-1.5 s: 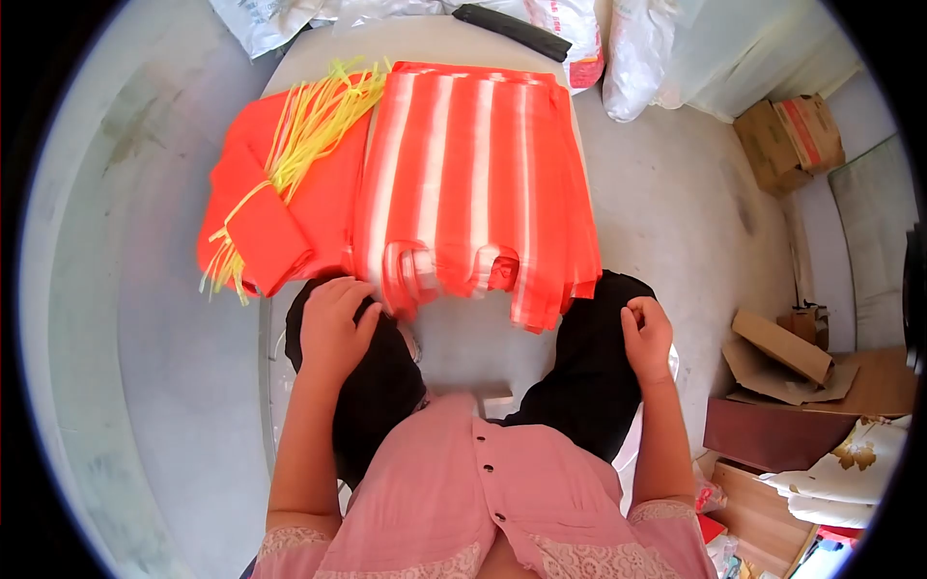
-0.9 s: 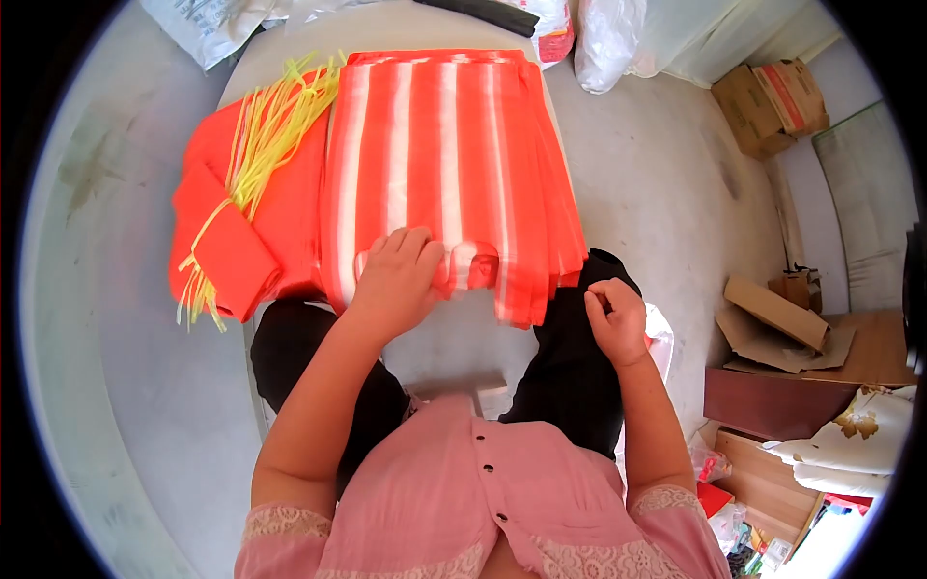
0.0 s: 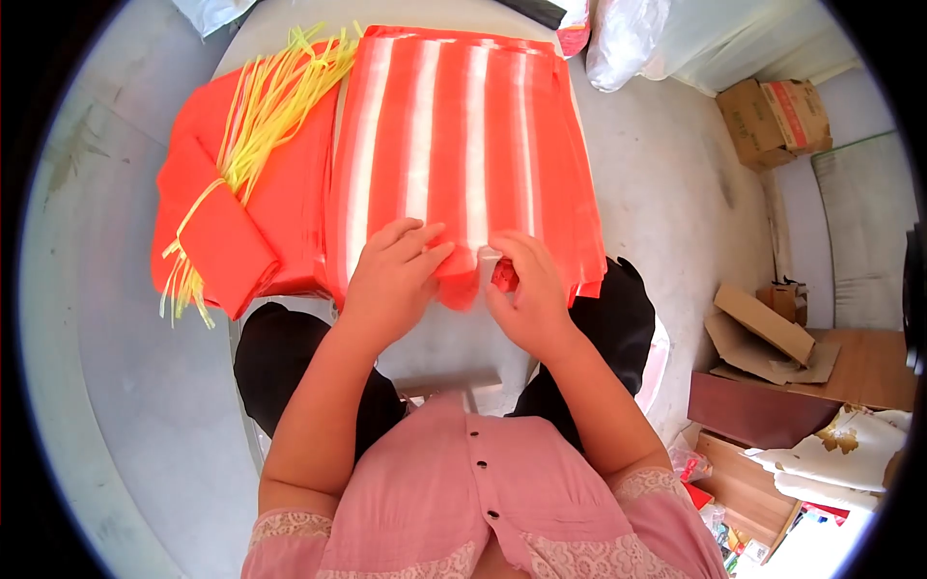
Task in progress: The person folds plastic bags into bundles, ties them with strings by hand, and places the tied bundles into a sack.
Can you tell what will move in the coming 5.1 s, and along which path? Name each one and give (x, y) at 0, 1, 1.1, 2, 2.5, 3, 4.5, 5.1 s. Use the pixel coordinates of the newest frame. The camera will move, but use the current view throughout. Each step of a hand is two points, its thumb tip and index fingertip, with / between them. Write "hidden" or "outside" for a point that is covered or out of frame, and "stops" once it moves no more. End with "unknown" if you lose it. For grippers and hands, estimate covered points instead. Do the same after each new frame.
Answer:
red and white striped plastic bags: (449, 156) (431, 150) (430, 150) (420, 151) (438, 146) (446, 148) (461, 155) (458, 155)
left hand: (428, 272)/(445, 244) (306, 208)/(318, 189) (322, 215)/(317, 194) (324, 246)/(336, 232) (377, 218)/(368, 190) (416, 229)/(432, 206) (418, 235)/(432, 219) (413, 257)/(449, 234)
right hand: (490, 285)/(494, 246) (484, 218)/(473, 216) (485, 222)/(475, 217) (358, 313)/(351, 306) (453, 218)/(469, 183) (456, 216)/(460, 192) (573, 214)/(580, 188) (556, 299)/(565, 255)

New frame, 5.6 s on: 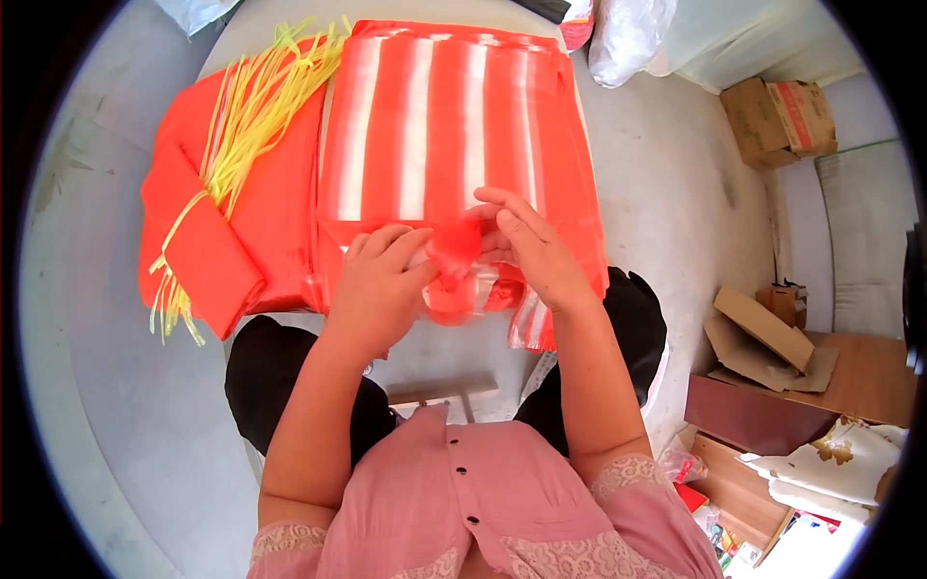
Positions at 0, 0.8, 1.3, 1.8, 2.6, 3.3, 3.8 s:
red and white striped plastic bags: (445, 152) (440, 153) (440, 152) (444, 148) (448, 140) (445, 180) (453, 180)
left hand: (407, 281)/(438, 256) (414, 286)/(435, 269) (432, 258)/(435, 241) (426, 231)/(422, 224) (368, 245)/(377, 218) (364, 245)/(353, 256) (363, 231)/(354, 245)
right hand: (497, 216)/(475, 197) (456, 228)/(454, 204) (459, 227)/(455, 210) (458, 265)/(453, 248) (482, 245)/(462, 217) (501, 214)/(498, 196) (559, 235)/(561, 217)

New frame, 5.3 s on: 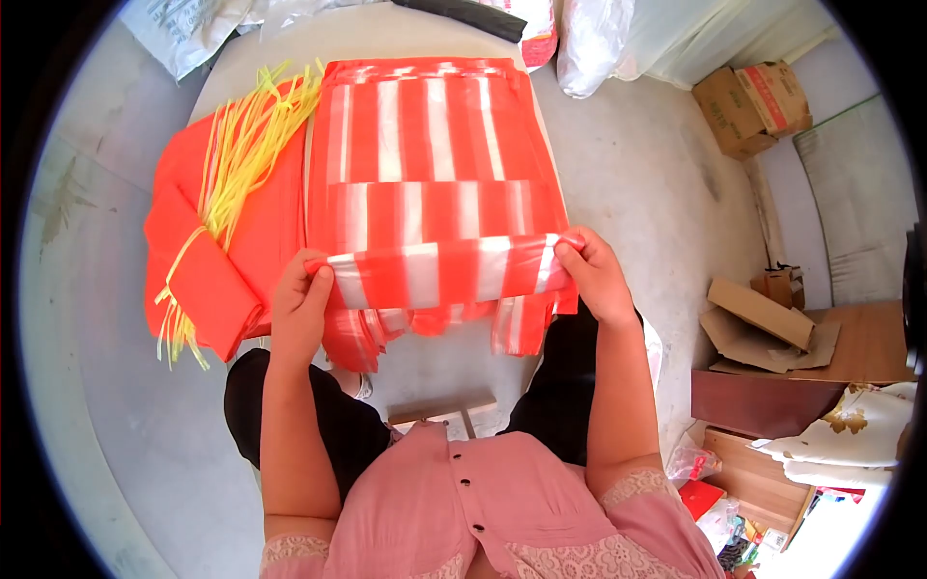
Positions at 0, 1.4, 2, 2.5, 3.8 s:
red and white striped plastic bags: (439, 249) (441, 241) (433, 240) (432, 238) (440, 222)
left hand: (324, 267)/(331, 264) (343, 247)/(341, 228) (375, 291)/(392, 237) (357, 290)/(370, 237) (413, 256)/(421, 205)
right hand: (557, 250)/(552, 250) (532, 254)/(534, 231) (490, 286)/(473, 239) (502, 280)/(481, 242) (454, 254)/(433, 204)

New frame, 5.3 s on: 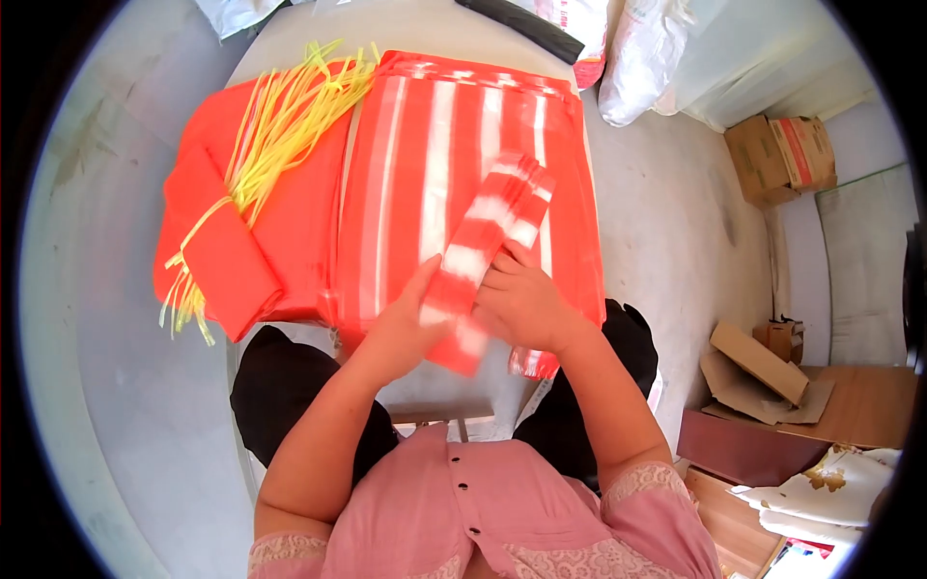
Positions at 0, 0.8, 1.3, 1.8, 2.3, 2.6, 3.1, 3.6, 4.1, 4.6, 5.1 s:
red and white striped plastic bags: (485, 261) (488, 260) (487, 259) (497, 267) (500, 265) (501, 257) (498, 255) (498, 255) (513, 261) (510, 264) (515, 258)
yellow plastic string: hidden hidden hidden hidden hidden hidden hidden hidden (321, 148) (384, 285) (557, 218)
left hand: (449, 325)/(435, 259) (449, 340)/(451, 275) (450, 343)/(446, 278) (470, 351)/(462, 286) (484, 351)/(475, 284) (490, 381)/(497, 322) (331, 243)/(322, 196) (315, 183)/(308, 167) (363, 165)/(368, 154) (476, 207)/(499, 221) (515, 248)/(513, 221)
right hand: (485, 311)/(479, 303) (515, 217)/(511, 176) (488, 216)/(481, 169) (518, 277)/(550, 227) (491, 258)/(535, 198) (493, 259)/(532, 197) (489, 260)/(529, 202) (493, 259)/(532, 202) (516, 253)/(552, 202) (510, 272)/(564, 193) (559, 263)/(576, 211)

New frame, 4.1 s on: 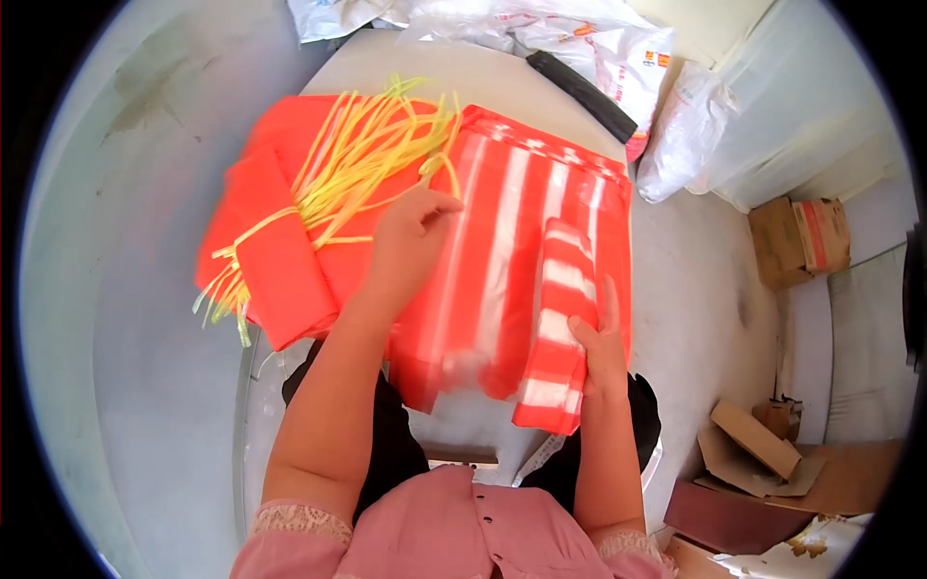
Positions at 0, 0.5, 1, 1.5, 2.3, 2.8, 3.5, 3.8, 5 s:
red and white striped plastic bags: (559, 326) (560, 330) (561, 324) (567, 330) (577, 335) stops
yellow plastic string: (413, 191) (453, 331) (603, 294) (602, 347) (570, 297) (589, 318) (597, 330) (596, 318) (574, 313)
left hand: (450, 217)/(456, 208) (547, 278)/(562, 293) (567, 316)/(565, 291) (556, 317)/(544, 268) (560, 319)/(564, 304) (594, 321)/(600, 306) (590, 324)/(590, 318) (587, 313)/(581, 308) (571, 307)/(550, 313)
right hand: (568, 321)/(600, 279) (564, 337)/(615, 274) (598, 333)/(619, 289) (635, 367)/(638, 370) (571, 329)/(564, 307) (589, 320)/(581, 311) (597, 333)/(597, 326) (606, 323)/(603, 317) (579, 318)/(583, 334)

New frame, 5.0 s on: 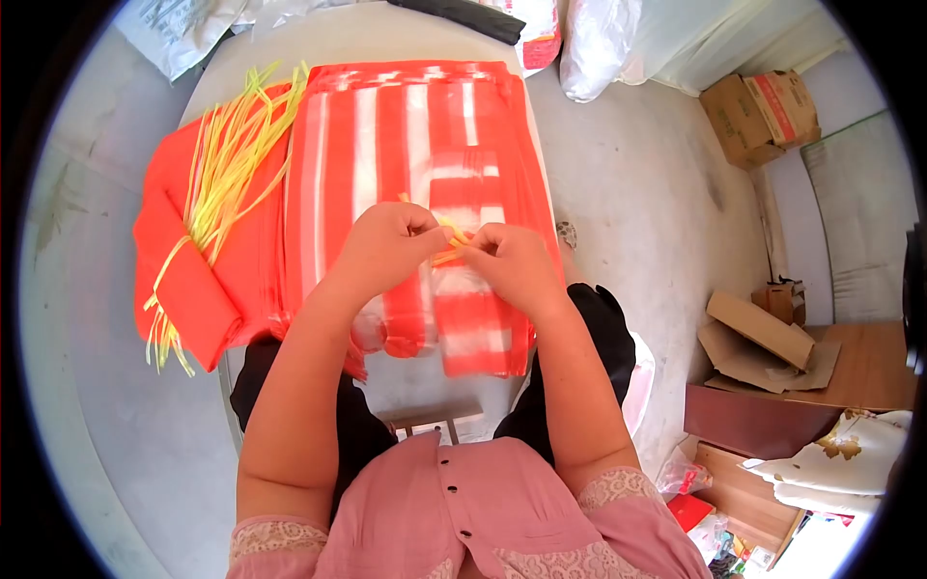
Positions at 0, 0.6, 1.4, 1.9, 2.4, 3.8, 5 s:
red and white striped plastic bags: (471, 266) (471, 266) (471, 266) (471, 266) (471, 266) (471, 266) (476, 291)
yellow plastic string: (456, 242) (484, 235) (477, 236) (472, 245) (475, 252) (479, 259) (474, 273)
left hand: (446, 236)/(427, 250) (463, 250)/(467, 234) (466, 257)/(458, 256) (462, 256)/(456, 256) (463, 257)/(456, 259) (434, 249)/(422, 240) (451, 275)/(461, 256)
right hand: (466, 246)/(481, 262) (471, 248)/(470, 253) (480, 252)/(469, 228) (473, 259)/(472, 230) (479, 261)/(483, 229) (522, 268)/(528, 248) (506, 295)/(520, 260)

